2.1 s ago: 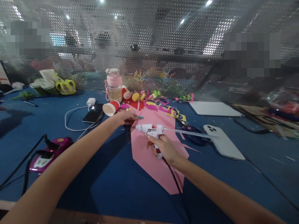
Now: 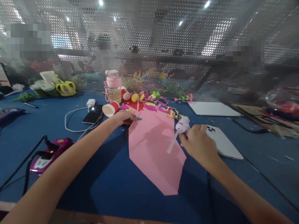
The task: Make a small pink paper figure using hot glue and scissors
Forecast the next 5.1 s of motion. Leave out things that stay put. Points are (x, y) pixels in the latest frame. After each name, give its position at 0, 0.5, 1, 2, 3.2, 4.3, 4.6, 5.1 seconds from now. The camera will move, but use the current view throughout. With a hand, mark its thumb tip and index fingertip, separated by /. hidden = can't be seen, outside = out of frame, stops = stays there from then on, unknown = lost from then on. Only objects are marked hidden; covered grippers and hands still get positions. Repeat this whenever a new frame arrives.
pink paper cutout: (156, 149) (154, 150) (154, 155) stops
left hand: (136, 120)/(136, 117) (137, 120)/(137, 116) (136, 121)/(136, 117) (135, 122)/(136, 118) (137, 123)/(137, 120) (135, 120)/(133, 121) (137, 125)/(136, 125) (136, 126)/(136, 124)
right hand: (181, 132)/(188, 130) (152, 111)/(151, 108) (135, 113)/(137, 115) (136, 113)/(137, 116) (137, 115)/(137, 117) stops

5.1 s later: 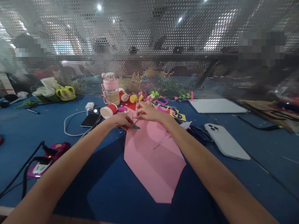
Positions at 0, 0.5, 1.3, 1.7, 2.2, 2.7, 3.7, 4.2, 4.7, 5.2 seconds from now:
white hot glue gun: (185, 126) (185, 126) (185, 126) (185, 126) (185, 126) (185, 126) (185, 126) (179, 131) (186, 120) (123, 148)
pink paper cutout: (153, 156) (153, 156) (151, 155) (151, 155) (151, 156) (151, 156) (150, 154) (150, 152) (138, 117) (124, 77)
right hand: (133, 118)/(137, 118) (134, 117)/(137, 118) (136, 117)/(139, 118) (136, 116)/(138, 118) (135, 116)/(137, 118) (134, 113)/(138, 115) (151, 94)/(155, 96) (174, 136)/(187, 122) (181, 126)/(188, 122) (130, 149)/(131, 145)

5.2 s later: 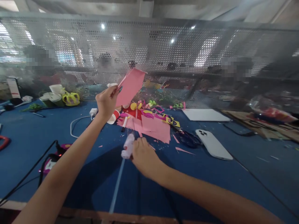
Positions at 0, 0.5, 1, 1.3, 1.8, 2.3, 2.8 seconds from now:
white hot glue gun: (128, 147) (110, 130) (120, 130) stops
pink paper cutout: (130, 88) (133, 89) (149, 103) (147, 121) (149, 121) (150, 108) (146, 104)
blue-handled scissors: (187, 138) (187, 138) (185, 134) (185, 133) (190, 130) (183, 123) (183, 122)
left hand: (119, 89)/(119, 88) (122, 88)/(120, 86) (131, 97)/(129, 96) (133, 108)/(130, 106) (137, 113)/(133, 110) (140, 103)/(136, 102) (138, 102)/(134, 101)
right hand: (133, 150)/(134, 146) (108, 130)/(117, 125) (167, 131)/(171, 132) (183, 137)/(190, 133) (186, 132)/(188, 137) (193, 123)/(180, 131) (194, 114)/(173, 120)

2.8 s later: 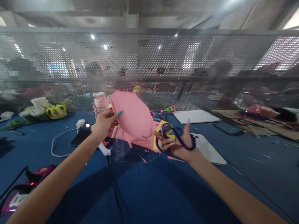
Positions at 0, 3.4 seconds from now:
pink paper cutout: (132, 115) (148, 137)
blue-handled scissors: (170, 133) (172, 124)
yellow paper scrap: (162, 134) (127, 116)
left hand: (123, 113)/(120, 113) (132, 136)/(128, 128)
right hand: (182, 121)/(161, 129) (170, 109)/(166, 129)

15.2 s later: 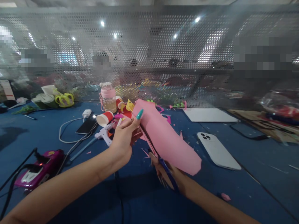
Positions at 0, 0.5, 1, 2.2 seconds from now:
left hand: (143, 116)/(140, 119) (145, 118)/(143, 120) (150, 126)/(140, 123) (153, 125)/(142, 136)

